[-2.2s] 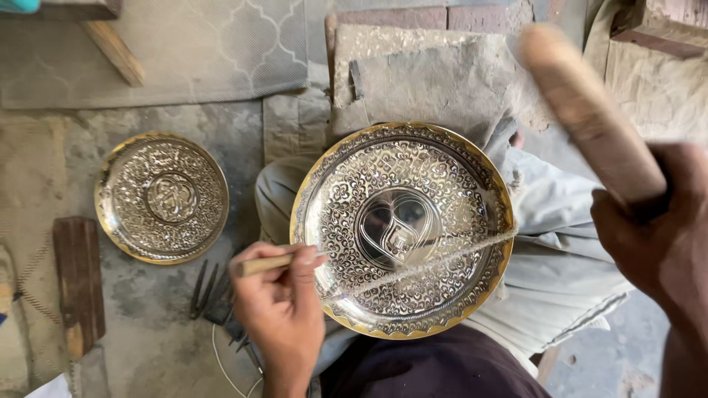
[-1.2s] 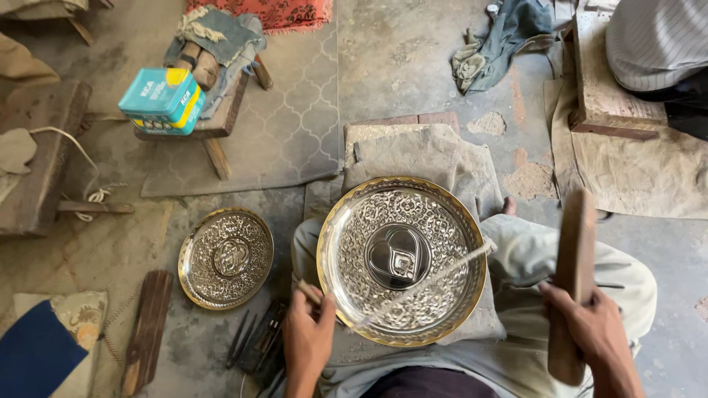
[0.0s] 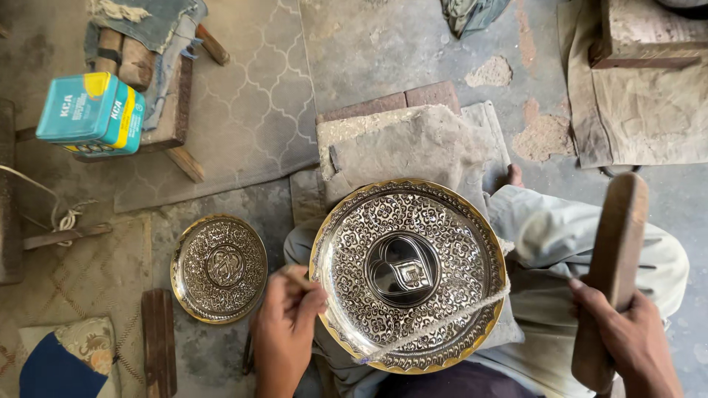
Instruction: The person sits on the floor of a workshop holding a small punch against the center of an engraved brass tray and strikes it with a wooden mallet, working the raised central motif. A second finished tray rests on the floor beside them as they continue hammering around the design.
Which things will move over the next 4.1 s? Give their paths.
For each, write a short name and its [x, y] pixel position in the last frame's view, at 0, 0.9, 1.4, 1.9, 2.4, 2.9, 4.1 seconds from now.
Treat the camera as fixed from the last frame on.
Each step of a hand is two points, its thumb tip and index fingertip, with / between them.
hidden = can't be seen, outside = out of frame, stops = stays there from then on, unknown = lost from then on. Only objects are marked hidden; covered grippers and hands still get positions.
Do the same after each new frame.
wooden mallet: [610, 282] [564, 305] [595, 284] [582, 282] [533, 273] [503, 259] [508, 211]
small punch: [302, 283] [422, 254] [422, 252] [420, 248] [414, 245] [405, 241] [387, 235]
left hand: [322, 288]/[307, 272] [402, 263]/[429, 250] [399, 258]/[425, 250] [405, 259]/[417, 249] [401, 256]/[410, 241] [395, 255]/[401, 240] [386, 248]/[381, 234]
right hand: [578, 287]/[586, 298] [528, 348]/[567, 310] [532, 334]/[576, 301] [530, 324]/[580, 288] [549, 320]/[574, 276] [545, 298]/[555, 255] [545, 237]/[537, 191]

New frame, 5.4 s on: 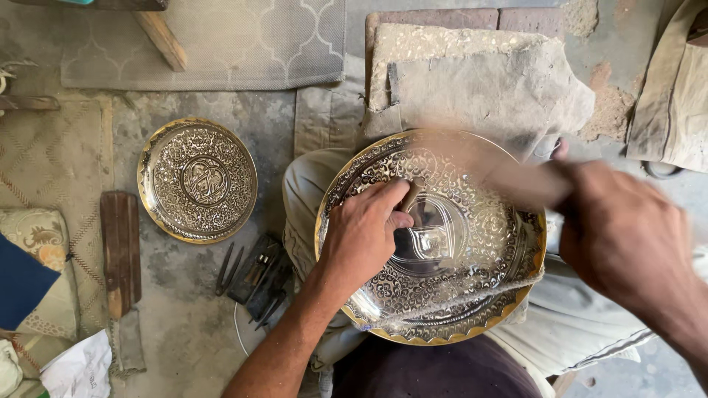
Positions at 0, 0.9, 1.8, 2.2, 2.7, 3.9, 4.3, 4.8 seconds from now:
wooden mallet: [525, 182] [536, 184] [533, 173] [503, 122] [516, 167] [486, 168] [448, 165] [517, 176]
small punch: [408, 200] [389, 205] [380, 212] [373, 212] [371, 222] [363, 233] [357, 233] [318, 254]
left hand: [407, 216]/[402, 197] [395, 215]/[385, 202] [392, 220]/[378, 218] [389, 222]/[377, 219] [384, 224]/[371, 227] [382, 234]/[371, 242] [380, 238]/[370, 245] [347, 253]/[335, 251]
right hand: [574, 206]/[572, 162] [572, 197]/[553, 157] [548, 175]/[528, 144] [537, 176]/[538, 116] [520, 176]/[509, 140] [501, 171]/[477, 130] [482, 173]/[470, 138] [578, 209]/[564, 158]

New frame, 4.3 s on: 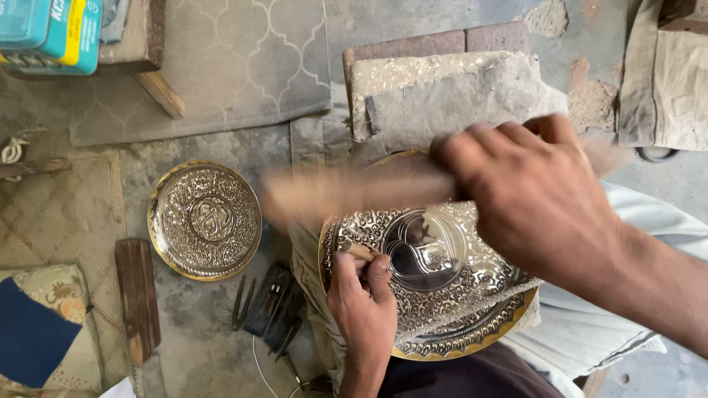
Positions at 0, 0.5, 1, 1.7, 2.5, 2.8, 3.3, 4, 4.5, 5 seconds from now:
large engraved brass tray: [428, 254] [428, 254] [428, 254] [442, 241] [439, 243] [435, 245] [434, 258] stops
wooden mallet: [437, 179] [514, 188] [688, 296] outside [697, 310] [686, 308] [598, 271] [554, 329] [557, 340] [555, 337]
small punch: [361, 252] [324, 278] [296, 285] [364, 291] [326, 251] [331, 286] [321, 307] [318, 281] [337, 268] [341, 270]
left hand: [384, 255]/[374, 263] [352, 274]/[341, 273] [319, 284]/[302, 274] [386, 300]/[372, 296] [345, 262]/[329, 243] [356, 288]/[333, 274] [351, 307]/[324, 290] [342, 288]/[326, 269] [359, 277]/[345, 257] [364, 277]/[350, 259]
right hand: [470, 183]/[454, 151] [569, 206]/[546, 159] [630, 290]/[634, 286] [639, 293]/[646, 279] [634, 295]/[642, 280] [627, 295]/[636, 286] [582, 298]/[616, 272] [525, 290]/[541, 257] [519, 291]/[538, 259] [518, 290]/[537, 258]

